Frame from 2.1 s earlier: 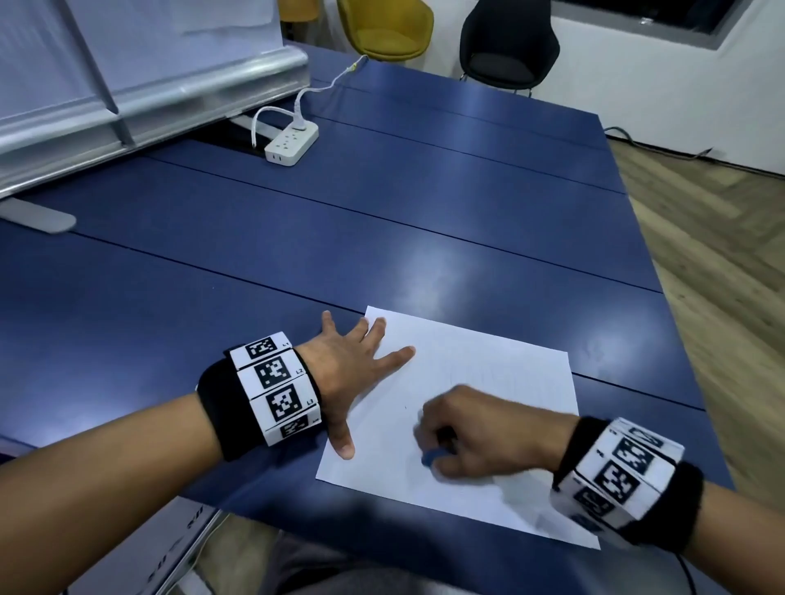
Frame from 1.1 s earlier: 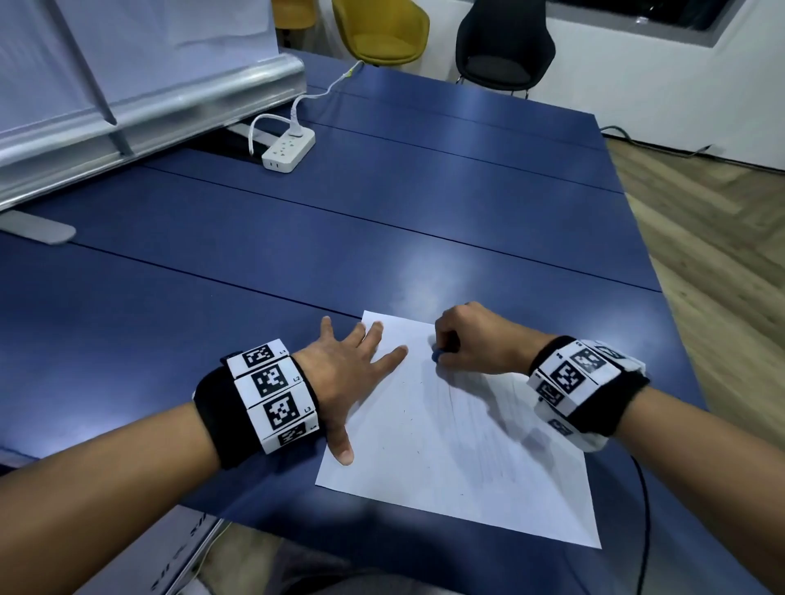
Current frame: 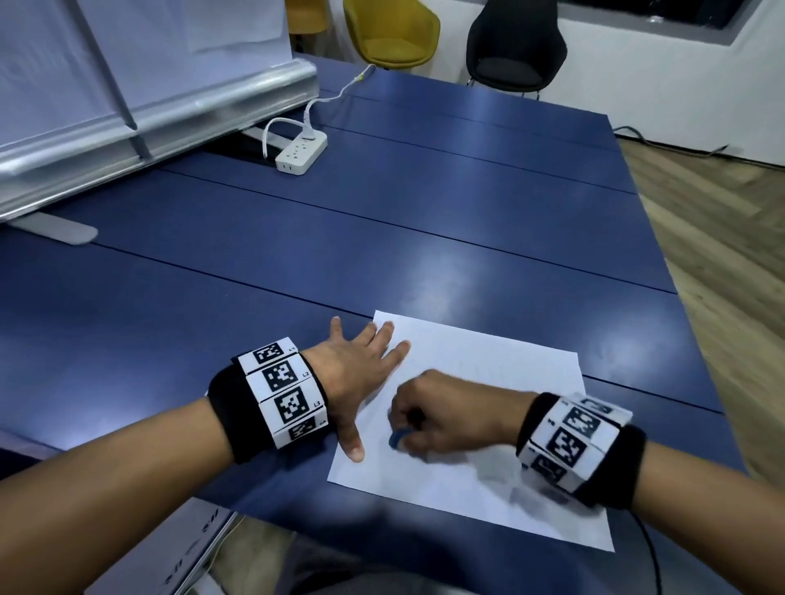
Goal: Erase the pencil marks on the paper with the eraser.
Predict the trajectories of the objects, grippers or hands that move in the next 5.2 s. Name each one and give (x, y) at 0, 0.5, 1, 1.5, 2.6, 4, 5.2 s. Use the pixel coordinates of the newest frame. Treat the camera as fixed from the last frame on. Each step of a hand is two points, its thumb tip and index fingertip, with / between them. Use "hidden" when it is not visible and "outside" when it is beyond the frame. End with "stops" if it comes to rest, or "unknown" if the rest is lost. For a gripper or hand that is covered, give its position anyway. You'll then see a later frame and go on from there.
small blue eraser: (397, 438) (433, 355) (525, 455) (527, 456) (528, 457) (457, 368) (451, 438)
left hand: (350, 457)/(403, 336) (350, 459)/(409, 341) (356, 455)/(395, 344) (433, 508)/(416, 447) (450, 438)/(450, 366) (420, 439)/(450, 334) (418, 440)/(451, 338)
right hand: (405, 442)/(416, 440) (440, 358)/(447, 358) (521, 465)/(543, 467) (521, 460)/(534, 462) (519, 462)/(541, 465) (462, 376)/(465, 378) (459, 446)/(462, 447)

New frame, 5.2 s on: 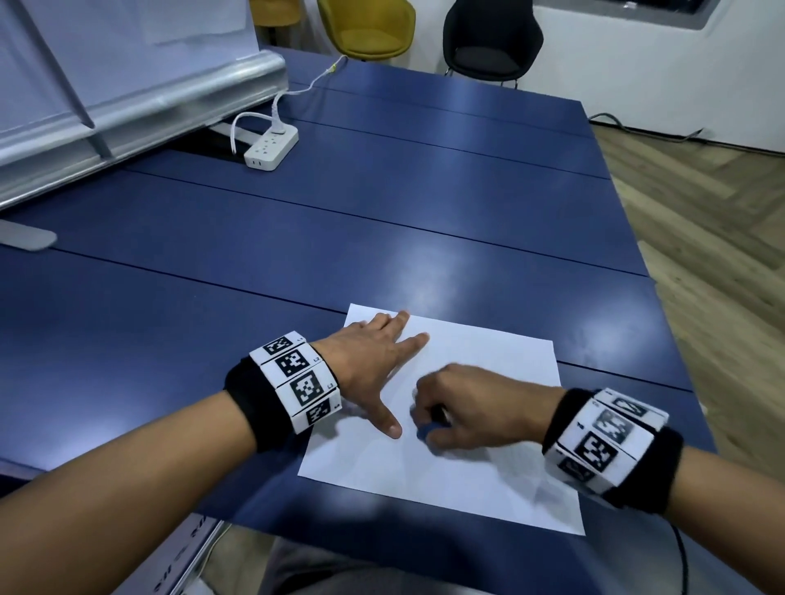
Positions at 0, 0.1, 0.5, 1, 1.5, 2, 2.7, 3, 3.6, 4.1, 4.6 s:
small blue eraser: (426, 431) (429, 459) (427, 381) (433, 377) (438, 404) (438, 406) (422, 409) (415, 413) (433, 395) (441, 388) (441, 362)
right hand: (434, 438)/(436, 439) (437, 468)/(439, 468) (436, 387)/(441, 386) (441, 383)/(444, 384) (445, 410)/(449, 408) (447, 413)/(450, 409) (430, 419)/(439, 416) (427, 418)/(432, 414) (443, 407)/(450, 400) (445, 397)/(457, 388) (448, 376)/(457, 366)

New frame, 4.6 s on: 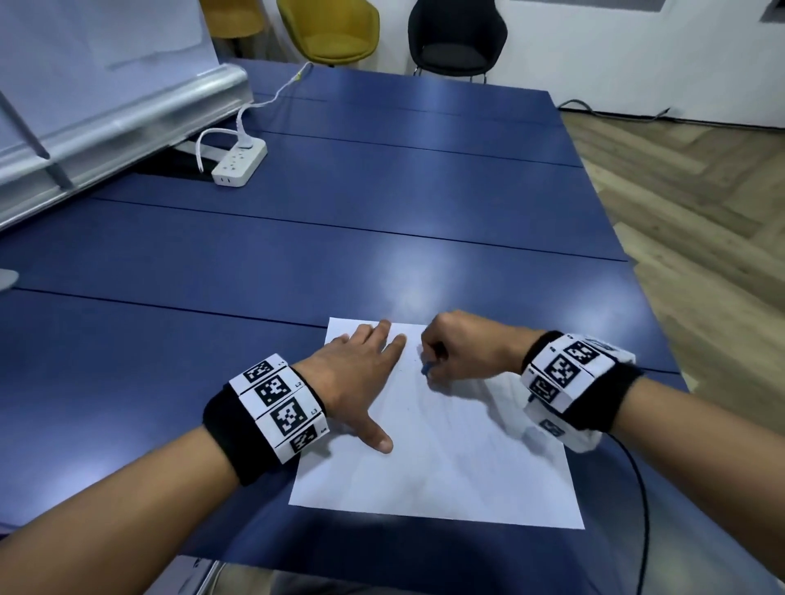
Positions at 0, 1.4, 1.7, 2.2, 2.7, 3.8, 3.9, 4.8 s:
small blue eraser: (427, 368) (411, 378) (409, 384) (423, 381) (428, 369) (425, 406) (423, 404) (417, 464)
white paper sheet with pencil marks: (434, 418) (420, 431) stops
left hand: (389, 448)/(406, 331) (389, 463)/(398, 346) (388, 460)/(409, 356) (386, 460)/(410, 347) (385, 459)/(407, 349) (388, 459)/(421, 360) (388, 459)/(421, 361) (387, 456)/(421, 353)
right hand: (436, 381)/(444, 371) (418, 378)/(423, 378) (415, 383)/(418, 383) (430, 387)/(434, 383) (435, 377)/(441, 371) (435, 413)/(438, 407) (432, 418)/(436, 410) (425, 471)/(431, 464)

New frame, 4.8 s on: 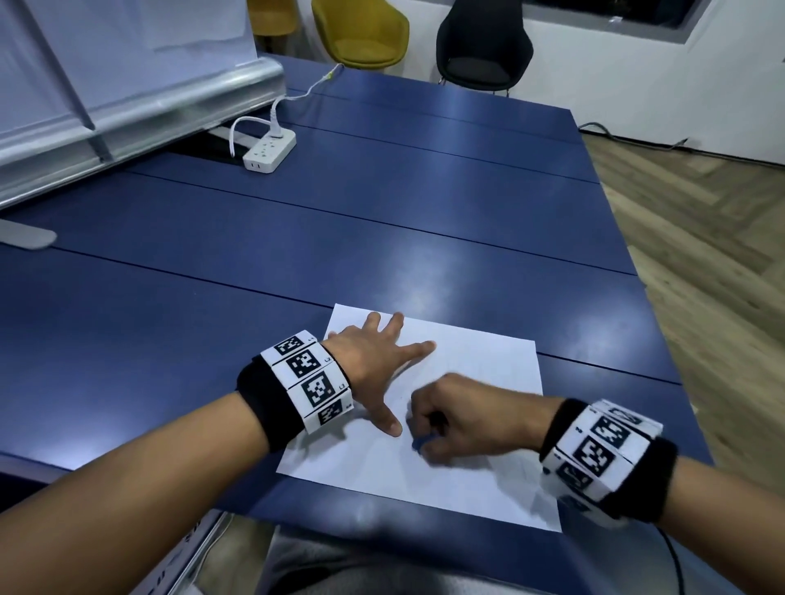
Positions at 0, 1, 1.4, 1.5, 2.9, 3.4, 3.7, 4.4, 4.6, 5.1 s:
small blue eraser: (422, 442) (412, 430) (414, 357) (412, 380) (519, 498) (518, 500) (518, 501) (519, 501) (518, 501) (459, 361)
left hand: (392, 435)/(431, 341) (386, 437)/(418, 331) (393, 433)/(408, 316) (393, 433)/(407, 316) (422, 528)/(410, 454) (374, 486)/(356, 423) (443, 430)/(426, 354) (446, 495)/(461, 421) (391, 386)/(365, 327) (395, 455)/(422, 342)
right hand: (428, 449)/(435, 443) (413, 437)/(432, 439) (418, 358)/(431, 361) (419, 385)/(426, 387) (512, 492)/(502, 423) (511, 495)/(491, 439) (514, 508)/(497, 468) (516, 501)/(498, 456) (517, 507)/(514, 465) (462, 365)/(464, 365)

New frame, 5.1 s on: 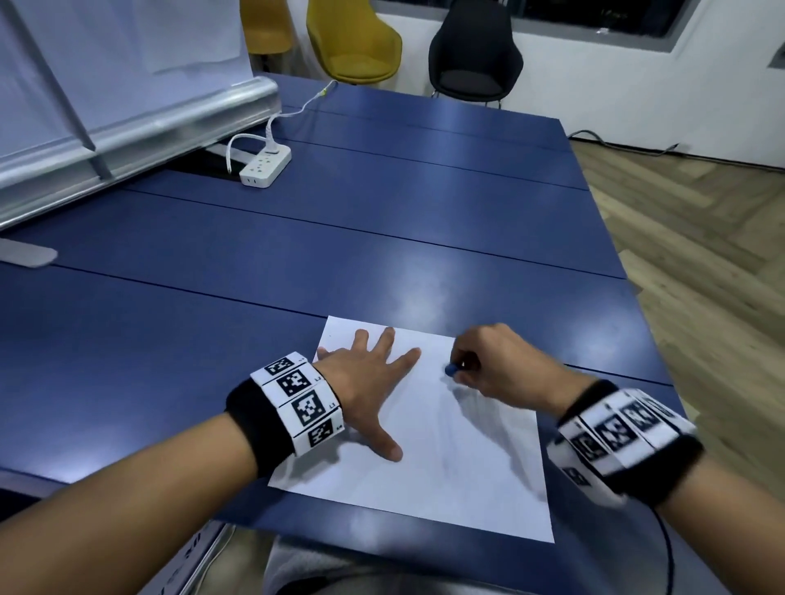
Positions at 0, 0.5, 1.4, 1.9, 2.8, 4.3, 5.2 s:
small blue eraser: (453, 368) (438, 360) (437, 401) (430, 458) (440, 430) (436, 388) (435, 469)
left hand: (392, 462)/(416, 350) (393, 462)/(420, 348) (393, 462)/(426, 349) (395, 463)/(430, 368) (399, 499)/(413, 370) stops
right hand: (455, 371)/(457, 371) (449, 367)/(447, 368) (443, 414)/(449, 408) (437, 457)/(447, 458) (446, 438)/(456, 440) (446, 394)/(451, 391) (447, 471)/(453, 466)

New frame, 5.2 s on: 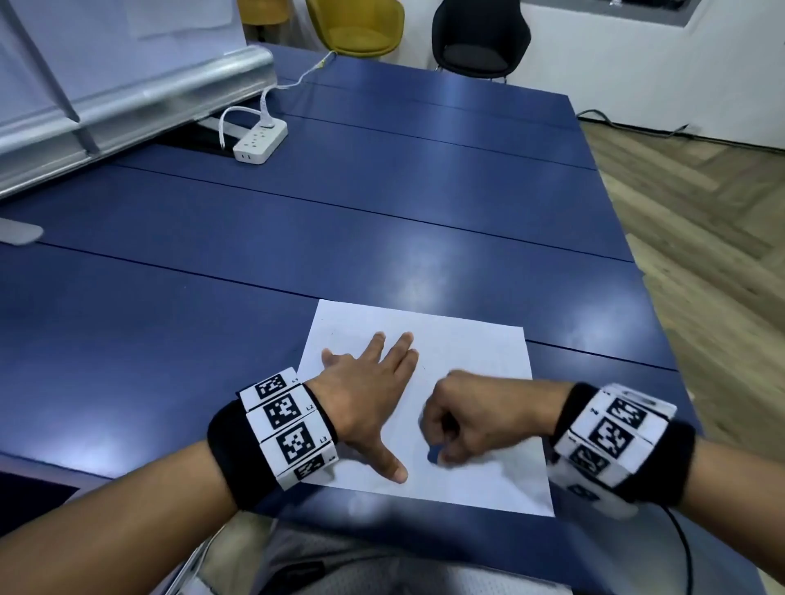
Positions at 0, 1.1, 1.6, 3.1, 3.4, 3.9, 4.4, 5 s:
small blue eraser: (434, 454) (447, 333) (453, 384) (450, 403) (452, 358) (453, 364) (459, 374) (463, 418)
left hand: (398, 484)/(411, 353) (412, 429)/(439, 323) (411, 429)/(438, 326) (408, 428)/(436, 325) stops
right hand: (447, 457)/(453, 451) (449, 338)/(453, 335) (461, 388)/(464, 379) (456, 412)/(455, 409) (459, 364)/(459, 363) (461, 367)/(461, 365) (464, 379)/(463, 376) (469, 417)/(470, 414)

